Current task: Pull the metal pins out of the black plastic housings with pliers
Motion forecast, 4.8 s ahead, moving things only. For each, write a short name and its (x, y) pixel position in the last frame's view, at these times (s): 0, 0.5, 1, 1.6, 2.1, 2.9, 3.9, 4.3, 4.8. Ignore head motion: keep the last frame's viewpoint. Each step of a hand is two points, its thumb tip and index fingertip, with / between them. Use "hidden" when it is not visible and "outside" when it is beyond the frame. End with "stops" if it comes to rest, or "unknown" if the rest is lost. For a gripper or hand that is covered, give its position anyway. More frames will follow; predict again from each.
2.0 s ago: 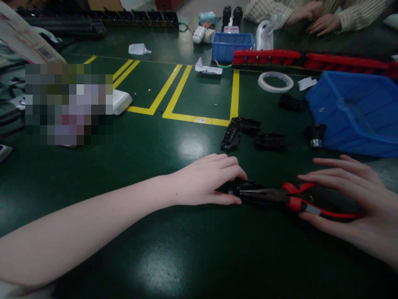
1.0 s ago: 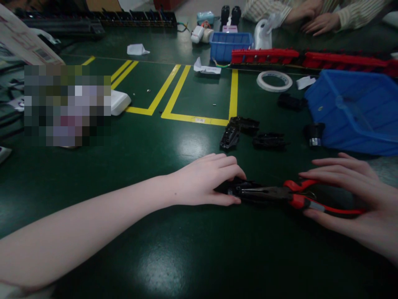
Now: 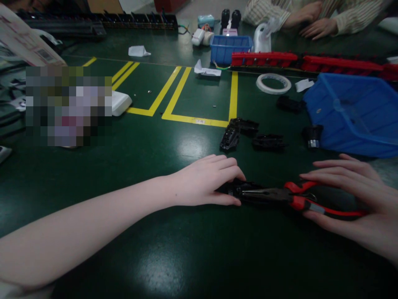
red-handled needle-nose pliers: (295, 196) (296, 196) (298, 195) (300, 191) (310, 188) (299, 195) (316, 209) (312, 218) (317, 215)
black plastic housing: (241, 191) (241, 191) (242, 189) (245, 191) (249, 188) (246, 190) (261, 201) (259, 217) (257, 213)
left hand: (241, 207)/(243, 184) (241, 208)/(243, 184) (238, 197)/(254, 177) (233, 183)/(258, 173) (258, 224)/(249, 152) (250, 208)/(248, 156) (254, 214)/(261, 184) (261, 256)/(276, 208) (255, 260)/(270, 206)
right hand: (303, 206)/(305, 180) (304, 206)/(304, 180) (305, 206)/(305, 178) (306, 200)/(310, 176) (307, 199)/(324, 170) (307, 206)/(319, 174) (317, 219)/(314, 186) (314, 226)/(313, 193) (319, 223)/(316, 189)

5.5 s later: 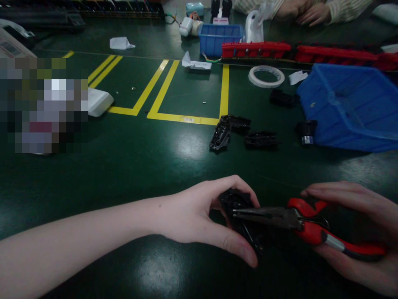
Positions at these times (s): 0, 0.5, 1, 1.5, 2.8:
red-handled needle-nose pliers: (307, 221) (298, 222) (299, 222) (304, 219) (299, 217)
black plastic housing: (244, 220) (240, 221) (241, 221) (241, 218) (239, 211)
left hand: (253, 269)/(261, 213) (249, 275)/(258, 212) (260, 282)/(260, 217) (258, 277)/(260, 214) (262, 255)/(256, 205)
right hand: (314, 232)/(307, 196) (307, 235)/(298, 189) (303, 222)/(298, 189) (305, 220)/(303, 189) (302, 221)/(301, 193)

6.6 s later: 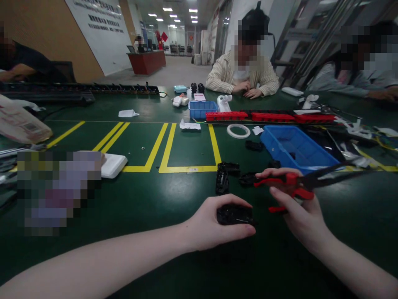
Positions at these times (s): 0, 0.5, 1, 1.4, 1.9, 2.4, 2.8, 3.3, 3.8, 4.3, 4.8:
red-handled needle-nose pliers: (301, 184) (252, 182) (248, 191) (252, 191) (255, 192) (254, 193) (254, 194) (255, 193) (254, 195) (255, 198) (253, 199)
left hand: (258, 234)/(255, 210) (254, 230)/(253, 210) (253, 240)/(253, 217) (251, 234)/(252, 218) (251, 236)/(250, 217) (251, 235)/(244, 217) (252, 236)/(247, 217) (252, 234)/(245, 212) (251, 235)/(245, 211) (255, 242)/(248, 225) (251, 242)/(247, 222)
right hand: (275, 185)/(272, 172) (247, 198)/(241, 177) (257, 193)/(239, 181) (260, 189)/(246, 181) (258, 188)/(248, 184) (258, 188)/(248, 185) (258, 189)/(249, 188) (259, 188)/(250, 184) (258, 189)/(248, 187) (259, 192)/(249, 191) (257, 193)/(248, 191)

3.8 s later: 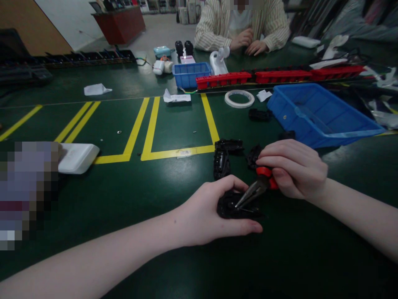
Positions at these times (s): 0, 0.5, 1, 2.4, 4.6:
red-handled needle-nose pliers: (265, 178) (266, 182) (264, 184) (265, 190) (261, 188)
black plastic housing: (239, 208) (241, 215) (240, 216) (242, 222) (238, 214)
left hand: (265, 234)/(254, 201) (271, 245)/(259, 219) (266, 245)/(257, 214) (263, 242)/(234, 222) unknown
right hand: (269, 170)/(257, 168) (271, 174)/(258, 173) (269, 175)/(256, 174) (271, 181)/(259, 181) (263, 181)/(257, 179)

